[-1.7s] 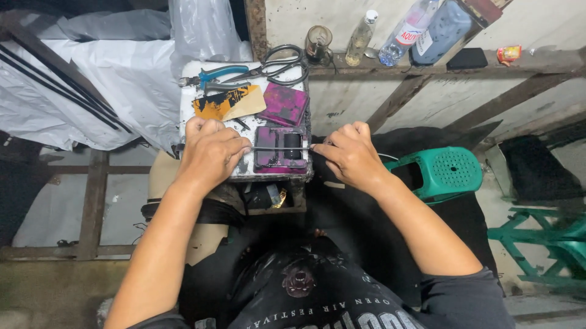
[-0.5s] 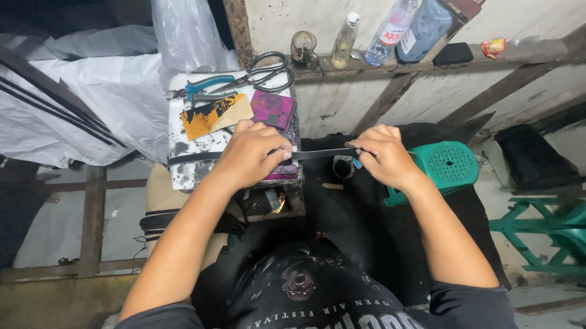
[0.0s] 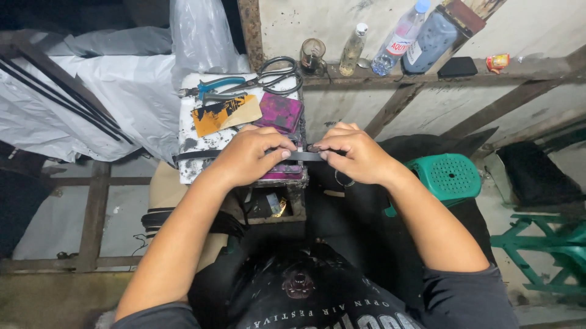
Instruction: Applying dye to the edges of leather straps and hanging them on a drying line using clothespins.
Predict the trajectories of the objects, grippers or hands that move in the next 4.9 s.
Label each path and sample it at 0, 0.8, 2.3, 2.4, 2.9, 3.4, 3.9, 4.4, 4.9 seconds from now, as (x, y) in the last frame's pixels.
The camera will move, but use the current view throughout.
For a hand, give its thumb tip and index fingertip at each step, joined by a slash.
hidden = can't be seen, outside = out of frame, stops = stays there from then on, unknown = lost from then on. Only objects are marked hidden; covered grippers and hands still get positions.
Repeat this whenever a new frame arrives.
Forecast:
black leather strap: (302, 156) (247, 153) (297, 154) (300, 154) (317, 153) (329, 156) (325, 153) (284, 152) (254, 153)
left hand: (288, 153)/(292, 150) (205, 157)/(205, 154) (251, 154)/(253, 153) (257, 154)/(258, 153) (279, 154)/(280, 153) (294, 150)/(293, 151) (307, 147)/(305, 147) (244, 153)/(250, 147) (212, 157)/(213, 155)
right hand: (324, 153)/(318, 155) (305, 157)/(295, 150) (347, 157)/(339, 155) (352, 158)/(344, 155) (372, 159)/(364, 154) (381, 163)/(377, 159) (368, 154)/(360, 154) (330, 149)/(326, 150) (310, 156)/(301, 150)

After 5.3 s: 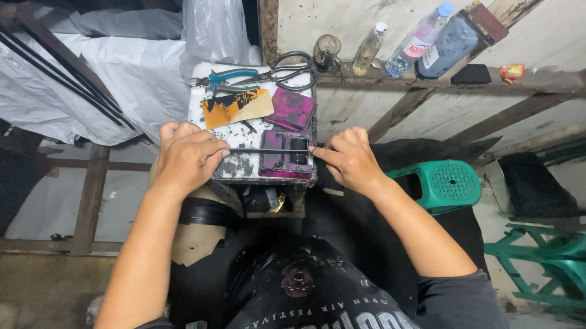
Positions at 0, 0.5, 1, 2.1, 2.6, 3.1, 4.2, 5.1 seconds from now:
black leather strap: (268, 151) (285, 153) (308, 155) (343, 157) (332, 158) (273, 151) (276, 153) (319, 155)
left hand: (224, 152)/(226, 151) (243, 153)/(243, 154) (267, 155)/(267, 155) (313, 151)/(313, 151) (308, 153)/(313, 149) (214, 154)/(216, 147) (222, 152)/(224, 151) (267, 153)/(268, 152)
right hand: (323, 156)/(315, 151) (338, 159)/(331, 155) (360, 159)/(353, 158) (398, 158)/(388, 157) (365, 159)/(356, 157) (342, 152)/(333, 149) (339, 158)/(331, 154) (379, 160)/(370, 158)

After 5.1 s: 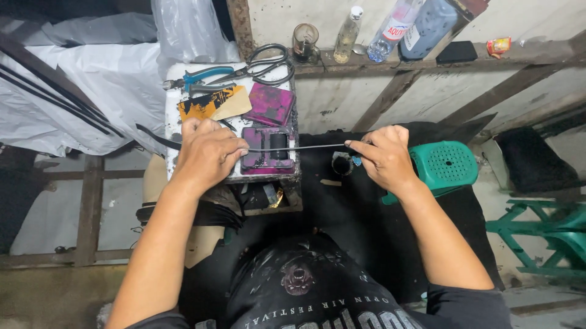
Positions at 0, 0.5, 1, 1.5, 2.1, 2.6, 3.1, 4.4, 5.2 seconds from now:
black leather strap: (299, 147) (319, 147) (328, 149) (329, 149) (278, 143) (243, 145) (246, 146) (308, 146) (328, 148)
left hand: (244, 150)/(245, 149) (268, 150)/(268, 150) (276, 146)/(276, 145) (296, 145)/(294, 143) (225, 145)/(229, 139) (184, 150)/(184, 147) (188, 151)/(191, 151) (255, 151)/(254, 153) (277, 147)/(276, 147)
right hand: (360, 147)/(350, 147) (381, 146)/(370, 147) (381, 151)/(378, 149) (365, 144)/(357, 144) (328, 143)/(321, 144) (306, 147)/(296, 140) (307, 147)/(297, 143) (366, 147)/(357, 145) (381, 152)/(374, 149)

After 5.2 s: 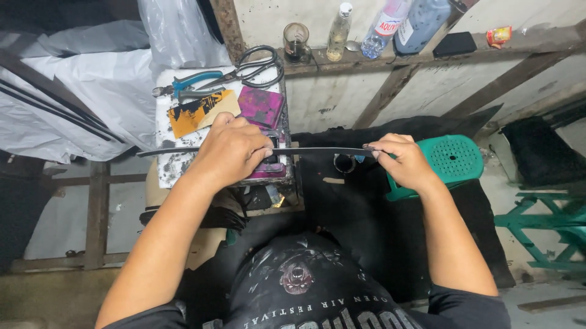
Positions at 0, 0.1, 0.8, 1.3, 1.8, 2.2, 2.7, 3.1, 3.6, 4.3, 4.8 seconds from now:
black leather strap: (320, 150) (325, 152) (318, 144) (252, 144) (237, 147) (240, 149) (263, 146) (284, 144) (308, 141) (325, 143) (339, 143)
left hand: (268, 151)/(267, 151) (271, 149)/(270, 148) (285, 143)/(286, 140) (172, 155)/(174, 148) (162, 158)/(163, 156) (169, 157)/(171, 156) (193, 154)/(194, 154) (215, 151)/(217, 151) (241, 148)/(241, 149) (251, 151)/(252, 150) (269, 150)/(269, 149)
right hand: (376, 151)/(369, 149) (376, 151)/(370, 149) (342, 144)/(334, 142) (318, 138)/(310, 139) (299, 144)/(291, 141) (302, 145)/(295, 142) (325, 142)/(317, 140) (344, 140)/(336, 140) (367, 137)/(359, 138) (384, 139)/(375, 141) (403, 142)/(393, 143)

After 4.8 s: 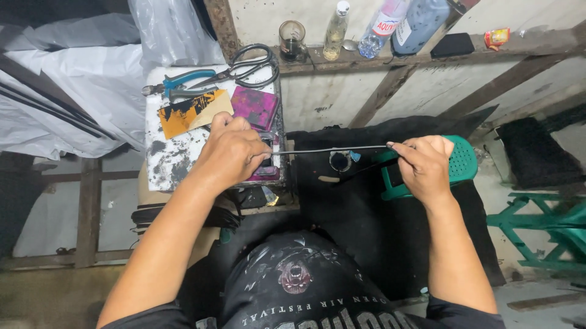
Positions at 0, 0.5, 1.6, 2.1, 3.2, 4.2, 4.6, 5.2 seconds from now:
black leather strap: (337, 149) (364, 150) (399, 115) (351, 126) (343, 137) (387, 163) (428, 194) outside
left hand: (265, 155)/(265, 155) (288, 154)/(286, 156) (305, 144)/(307, 142) (261, 139)/(262, 135) (252, 141)/(255, 141) (330, 150)/(320, 146) (433, 177)/(424, 170) outside/(581, 235)
right hand: (402, 148)/(391, 149) (429, 155)/(419, 154) (432, 147)/(433, 143) (386, 142)/(385, 140) (376, 146)/(372, 142) (407, 184)/(405, 181) (412, 207)/(407, 202) outside

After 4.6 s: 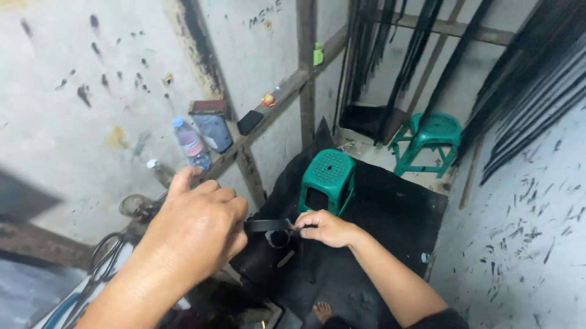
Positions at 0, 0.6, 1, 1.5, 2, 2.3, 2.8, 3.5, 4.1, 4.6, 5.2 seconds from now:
black leather strap: (279, 224) (380, 175) (423, 146) (445, 115) (423, 69) (408, 29) outside outside outside stops
left hand: (237, 225)/(228, 227) (358, 172)/(348, 172) (403, 141)/(397, 138) (437, 95)/(434, 94) outside outside outside outside outside outside outside
right hand: (300, 234)/(295, 234) (369, 175)/(362, 176) (403, 148)/(399, 143) (423, 118)/(418, 115) (437, 35)/(440, 25) outside outside outside outside outside outside

